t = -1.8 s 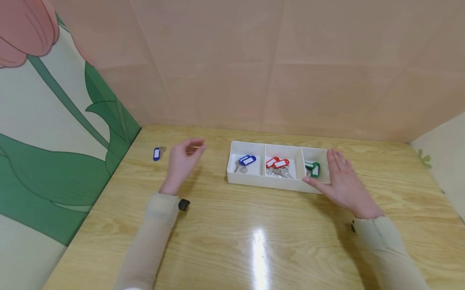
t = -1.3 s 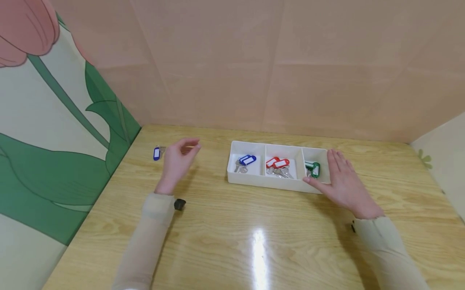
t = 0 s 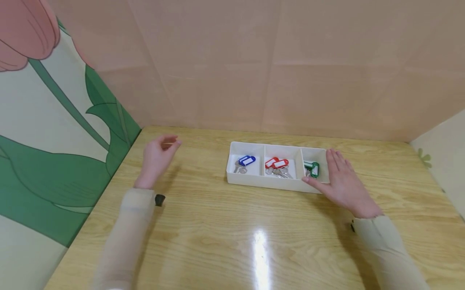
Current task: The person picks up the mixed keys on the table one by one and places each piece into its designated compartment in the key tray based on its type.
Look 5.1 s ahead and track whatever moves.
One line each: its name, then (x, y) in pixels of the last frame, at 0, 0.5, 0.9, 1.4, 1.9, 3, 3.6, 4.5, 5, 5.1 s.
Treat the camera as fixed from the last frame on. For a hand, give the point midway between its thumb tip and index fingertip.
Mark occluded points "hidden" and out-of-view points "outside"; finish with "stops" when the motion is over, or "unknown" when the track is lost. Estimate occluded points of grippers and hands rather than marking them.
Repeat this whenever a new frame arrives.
key with blue tag: (158, 154) (158, 154) (158, 154) (158, 154) (158, 154) (162, 155) (161, 158) (166, 156) stops
left hand: (187, 138) (180, 135) (174, 137) (167, 141) (163, 144) (170, 152) (167, 161) (167, 156) (170, 152) (170, 151)

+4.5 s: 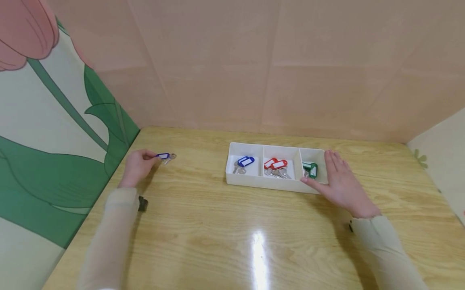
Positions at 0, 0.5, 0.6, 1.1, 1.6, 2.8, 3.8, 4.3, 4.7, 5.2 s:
key with blue tag: (166, 156) (167, 155) (167, 156) (168, 155) (172, 153) (182, 152) (194, 151) (202, 148) (211, 146) (223, 143)
left hand: (166, 157) (169, 152) (169, 152) (172, 149) (176, 146) (188, 143) (199, 142) (207, 139) (216, 136) (229, 132)

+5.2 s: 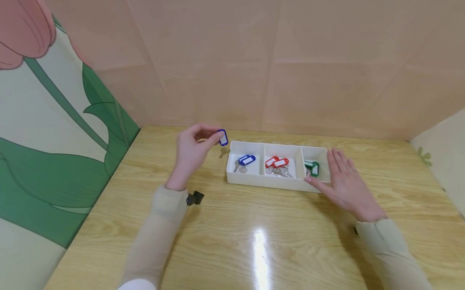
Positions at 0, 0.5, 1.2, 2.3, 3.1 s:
key with blue tag: (223, 142) (236, 142) (247, 144) (244, 161) (244, 161)
left hand: (229, 131) (244, 131) (256, 135) (256, 139) (247, 137)

